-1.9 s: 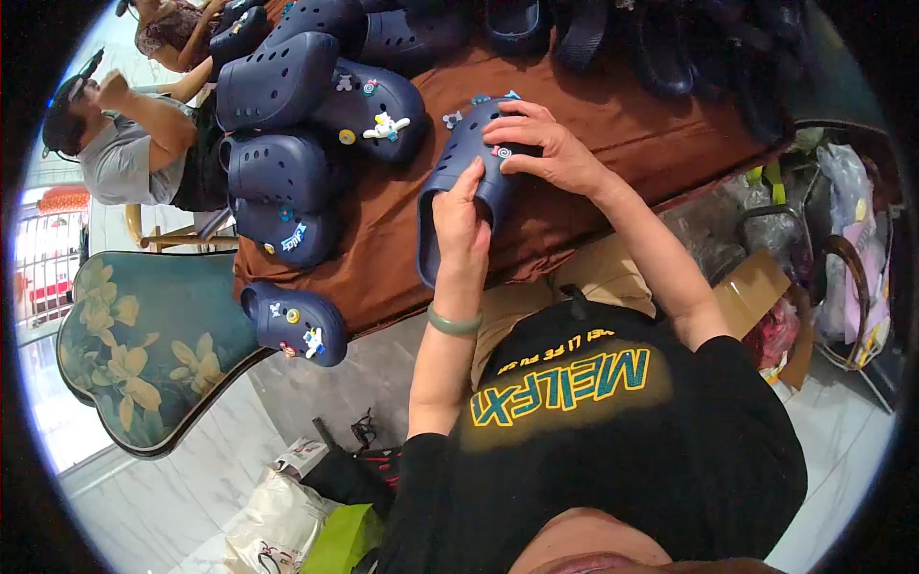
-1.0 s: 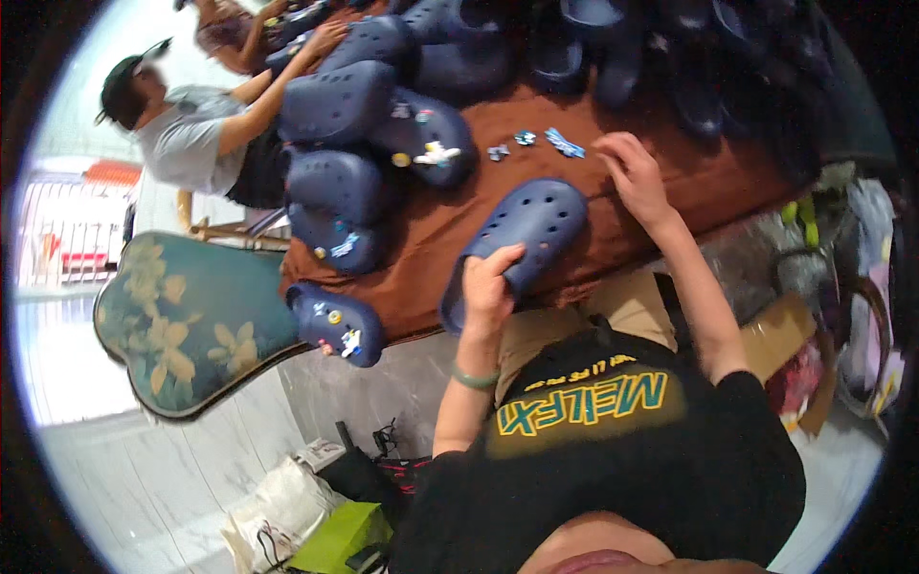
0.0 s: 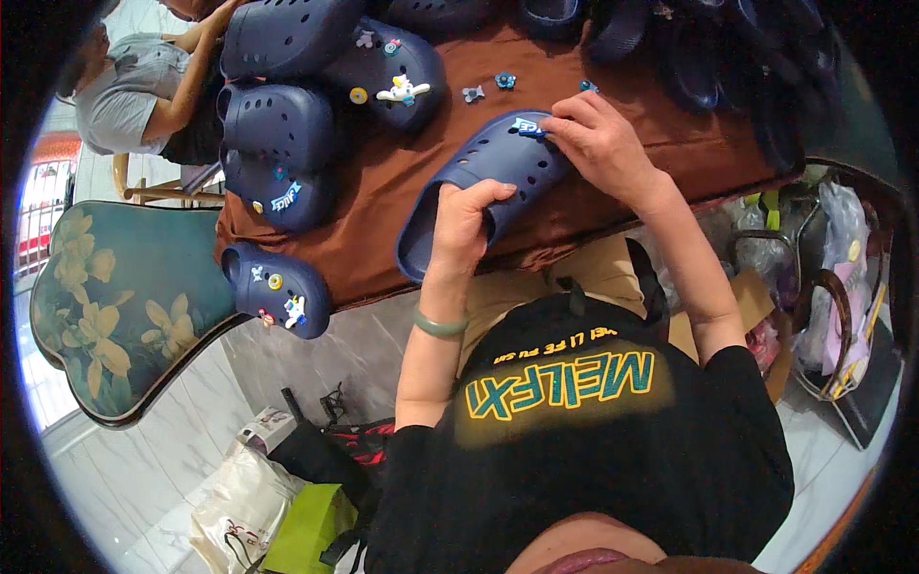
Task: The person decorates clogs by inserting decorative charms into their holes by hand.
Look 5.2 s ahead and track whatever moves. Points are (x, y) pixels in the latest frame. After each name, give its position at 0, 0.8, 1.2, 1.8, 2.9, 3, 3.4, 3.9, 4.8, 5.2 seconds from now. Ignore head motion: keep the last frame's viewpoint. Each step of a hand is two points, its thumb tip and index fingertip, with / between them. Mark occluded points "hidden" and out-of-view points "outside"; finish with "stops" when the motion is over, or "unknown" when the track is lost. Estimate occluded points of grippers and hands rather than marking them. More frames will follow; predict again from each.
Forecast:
navy clog: (485, 187) (484, 188) (490, 192) (491, 189) (479, 201) (487, 194) (473, 208) (474, 209) (476, 207) (461, 206)
blue Alice banner charm: (528, 128) (526, 179) (536, 190) (540, 193) (531, 195) (536, 184) (537, 201) (538, 213) (533, 203) (523, 200)
round blue charm: (505, 80) (505, 80) (505, 80) (505, 80) (509, 88) (523, 86) (476, 148) (463, 171) (477, 150) (463, 160)
left hand: (508, 186)/(513, 163) (497, 173)/(504, 163) (512, 188)/(511, 165) (539, 206)/(526, 164) (523, 207)/(524, 160) (527, 195)/(523, 144) (532, 226)/(511, 167) (533, 226)/(520, 172) (487, 190)/(481, 196) (475, 187)/(464, 197)
right hand: (557, 137)/(549, 122) (554, 188)/(539, 174) (570, 208)/(551, 189) (565, 196)/(548, 181) (514, 95)/(512, 79) (521, 91)/(520, 78) (500, 147)/(493, 135) (499, 173)/(479, 163) (493, 144)/(491, 139) (486, 154)/(478, 146)

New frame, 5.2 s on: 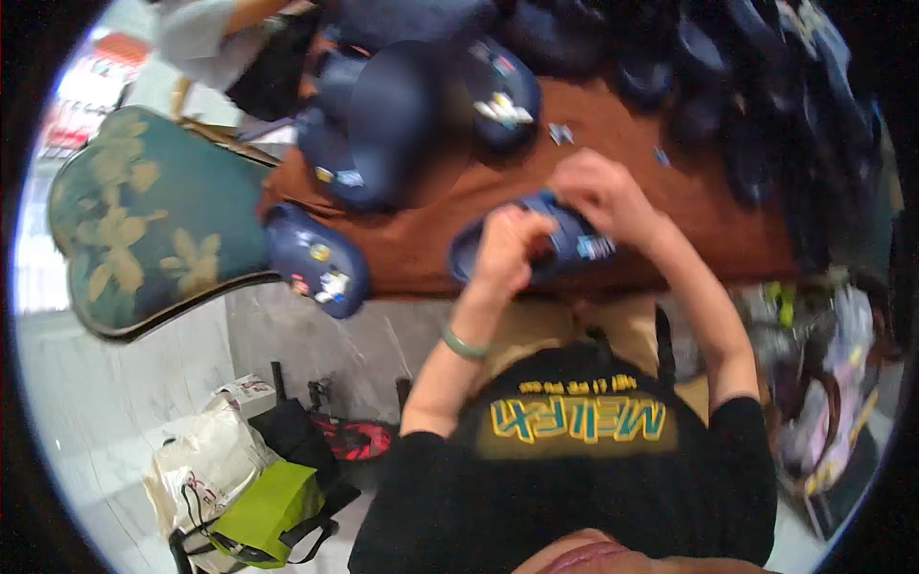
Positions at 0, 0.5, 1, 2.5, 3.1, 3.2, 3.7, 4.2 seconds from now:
navy clog: (534, 238) (537, 248) (555, 236) (549, 238) stops
teal and pink charm: (662, 158) (662, 158) (662, 158) (606, 207) (613, 202) stops
small gray figure charm: (560, 133) (560, 133) (560, 133) (560, 133) (558, 139) (568, 149) (627, 220) (625, 212)
left hand: (551, 225)/(539, 232) (553, 227)/(554, 234) (535, 212)/(535, 222) (573, 251)/(584, 239) (570, 244)/(580, 222) (567, 246)/(578, 223) (572, 245)/(583, 227) (572, 248)/(583, 231)
right hand: (568, 199)/(563, 190) (570, 228)/(563, 217) (687, 200)/(689, 190) (622, 220)/(612, 212) (559, 143)/(551, 128) (568, 144)/(561, 127) (629, 223)/(633, 212) (630, 226)/(630, 218)

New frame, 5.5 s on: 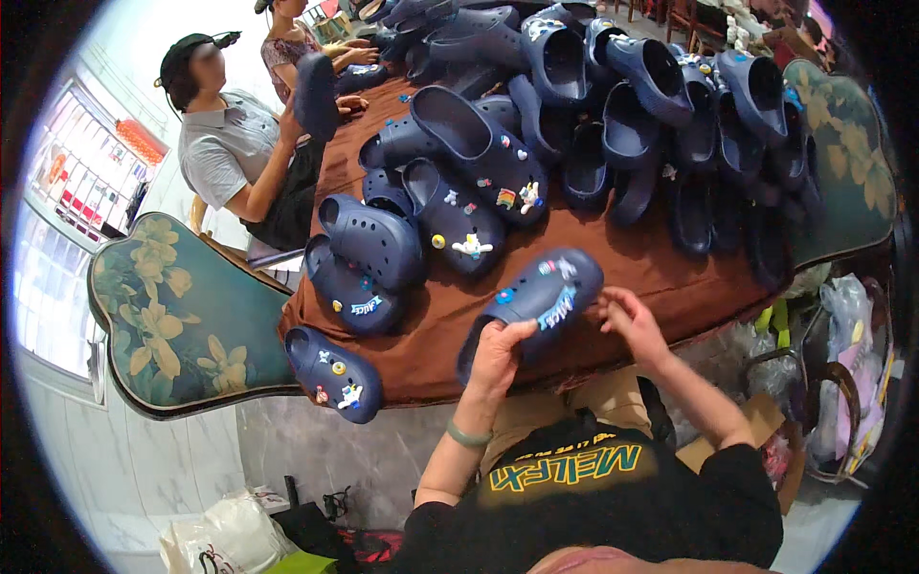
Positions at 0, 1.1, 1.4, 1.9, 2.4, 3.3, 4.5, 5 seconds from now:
navy clog: (534, 309) (588, 53) hidden hidden hidden hidden hidden hidden
navy clog: (333, 373) (333, 373) (333, 373) (333, 373) (339, 387) (509, 320) (511, 322) (500, 338)
white long-eared character charm: (350, 396) (350, 396) (350, 396) (350, 396) (363, 395) (539, 272) (566, 245) (559, 246)
round yellow charm: (339, 367) (339, 367) (339, 367) (339, 367) (341, 371) (512, 284) (520, 292) hidden
small pale bunny charm: (324, 356) (324, 356) (324, 356) (324, 356) (323, 366) (497, 301) stops
red and pink character charm: (320, 395) (320, 395) (320, 395) (328, 401) (335, 408) (543, 300) (542, 313) (539, 315)
left hand: (536, 327)/(540, 305) (566, 330)/(567, 323) (572, 331)/(571, 325) (320, 382)/(304, 383) (325, 386)/(327, 394) (544, 317)/(537, 291) (534, 307)/(535, 295) (530, 327)/(525, 302)
right hand: (602, 313)/(603, 290) (569, 118)/(564, 83) (546, 194)/(535, 175) (518, 279)/(518, 277) (520, 291)/(521, 288) (530, 285)/(522, 264) (553, 243)/(559, 240) (504, 289)/(505, 286)

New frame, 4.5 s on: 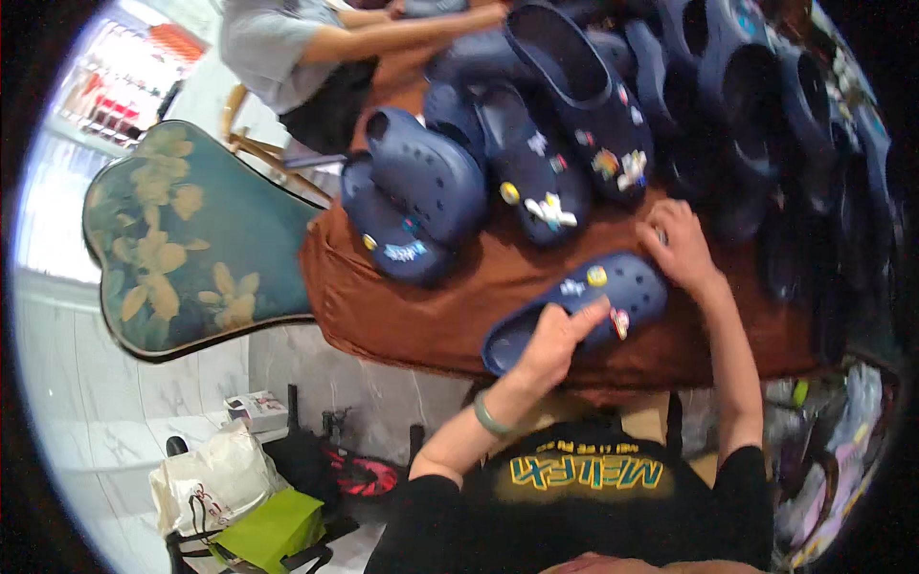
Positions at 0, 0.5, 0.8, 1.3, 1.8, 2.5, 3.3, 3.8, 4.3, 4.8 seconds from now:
navy clog: (577, 311) (557, 321) (558, 319) (557, 318) (580, 309) (575, 305) stops
round yellow charm: (596, 277) hidden hidden hidden hidden (676, 202) stops
red and pink character charm: (620, 321) (615, 316) (621, 323) (620, 318) (622, 321) (608, 302) hidden hidden hidden hidden
left hand: (610, 307)/(613, 288) (595, 322)/(597, 289) (605, 328)/(609, 294) (600, 324)/(604, 291) (611, 310)/(621, 286) (594, 302)/(599, 296) (602, 311)/(604, 295) (606, 314)/(606, 295) (603, 317)/(603, 294) (592, 309)/(591, 293)
right hand: (645, 226)/(652, 224) (577, 264)/(577, 259) (582, 250)/(582, 256) (572, 282)/(570, 274) (620, 227)/(626, 228) (608, 315)/(608, 293) (619, 304)/(623, 294) (619, 293)/(631, 291) (617, 288)/(633, 292) (616, 284)/(620, 288)

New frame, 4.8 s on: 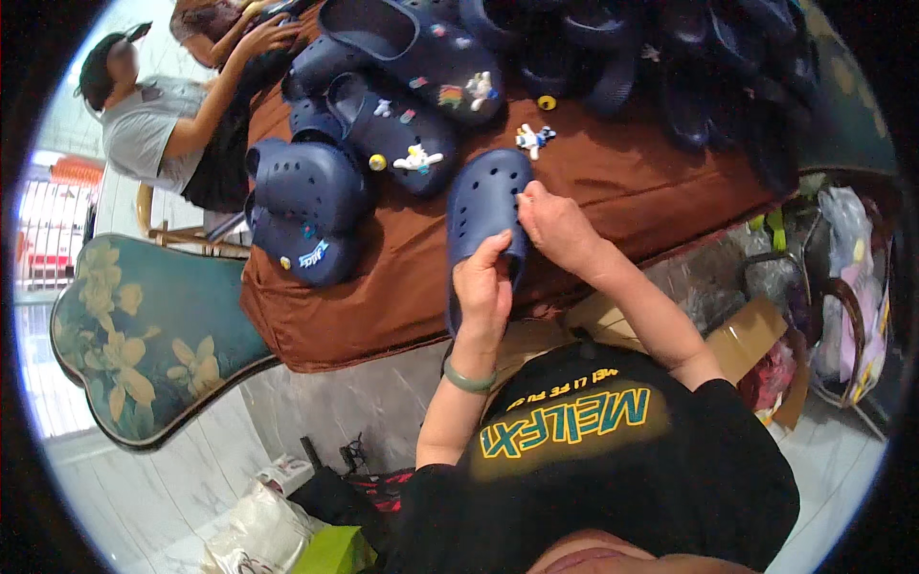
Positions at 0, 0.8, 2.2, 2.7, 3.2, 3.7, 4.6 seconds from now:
white long-eared character charm: (534, 139) (534, 139) (512, 184) (509, 178) (511, 161) (514, 182) (512, 180)
left hand: (505, 235)/(499, 221) (486, 224)/(491, 205) (513, 241)/(516, 226) (506, 236)/(514, 230) (509, 236)/(515, 216) (515, 242)/(518, 225) (514, 247)/(512, 196)
right hand: (520, 204)/(527, 207) (558, 178)/(564, 183) (548, 186)/(527, 173) (535, 190)/(525, 172) (529, 161)/(525, 158) (547, 195)/(533, 178) (528, 185)/(527, 172)

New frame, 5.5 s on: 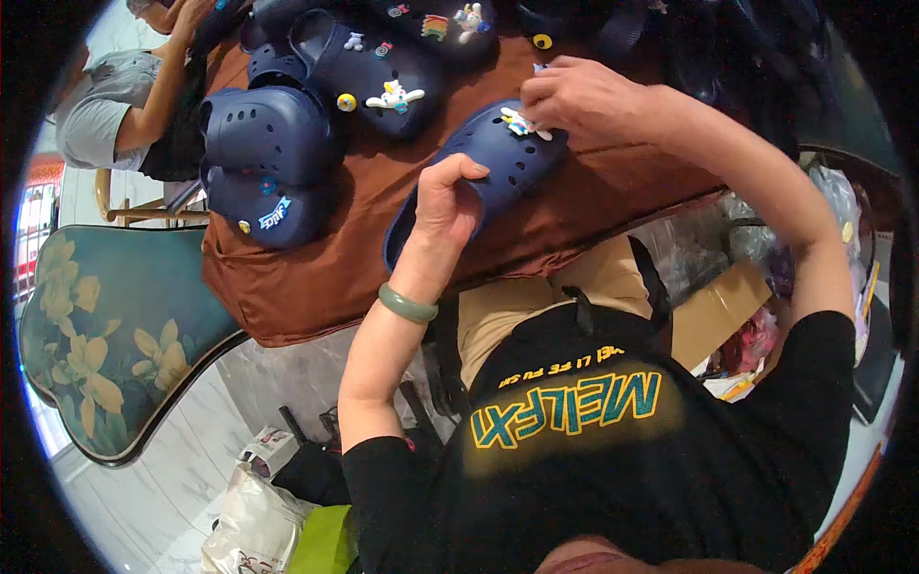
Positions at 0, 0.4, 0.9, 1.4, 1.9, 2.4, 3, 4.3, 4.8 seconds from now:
navy clog: (478, 175) (484, 186) (479, 184) (475, 193) (472, 178) (475, 172) (490, 189) (477, 180) (482, 177)
white long-eared character charm: (523, 123) (537, 137) (546, 137) (543, 146) (524, 125) (533, 134) (592, 179) (533, 163) (528, 149)
left hand: (481, 165)/(500, 136) (506, 205)/(516, 181) (522, 212)/(531, 185) (521, 207)/(533, 189) (493, 175)/(507, 147) (491, 188)/(511, 151) (507, 218)/(512, 170) (489, 188)/(498, 187) (473, 169)/(496, 137)
right hand: (558, 127)/(535, 119) (548, 145)/(522, 108) (558, 150)/(524, 106) (543, 153)/(540, 119) (534, 127)/(525, 103) (546, 144)/(530, 123) (603, 182)/(595, 172) (535, 154)/(543, 140) (578, 88)/(579, 80)

